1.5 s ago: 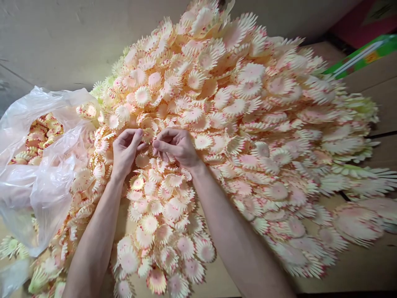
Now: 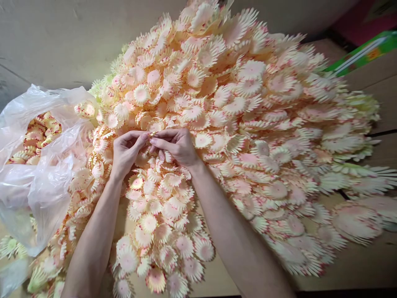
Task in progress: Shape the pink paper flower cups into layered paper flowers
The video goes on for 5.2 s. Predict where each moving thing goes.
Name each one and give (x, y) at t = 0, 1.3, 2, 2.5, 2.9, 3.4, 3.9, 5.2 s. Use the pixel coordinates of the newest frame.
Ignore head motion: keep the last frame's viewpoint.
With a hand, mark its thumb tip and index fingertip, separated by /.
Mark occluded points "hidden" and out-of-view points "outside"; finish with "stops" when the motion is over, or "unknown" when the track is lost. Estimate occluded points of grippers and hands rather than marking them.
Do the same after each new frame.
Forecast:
pink paper flower cup stack: (151, 137) (148, 138) (152, 137) (143, 133) (149, 136) (144, 132) (153, 138) (149, 134)
left hand: (147, 137)/(149, 136) (142, 130)/(141, 137) (150, 138)/(149, 139) (141, 130)/(138, 135) (147, 134)/(144, 137) (139, 130)/(137, 134) (148, 135)/(147, 131) (151, 136)/(143, 128)
right hand: (150, 142)/(151, 143) (155, 143)/(157, 144) (153, 140)/(153, 141) (163, 139)/(166, 144) (146, 142)/(156, 145) (158, 138)/(168, 152) (151, 142)/(159, 148) (151, 139)/(154, 141)

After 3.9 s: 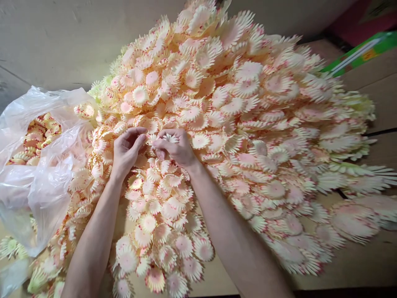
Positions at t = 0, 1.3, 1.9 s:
left hand: (147, 136)/(146, 132) (149, 137)/(142, 129) (149, 140)/(135, 138)
right hand: (149, 143)/(158, 149) (150, 141)/(152, 142) (148, 142)/(150, 139)

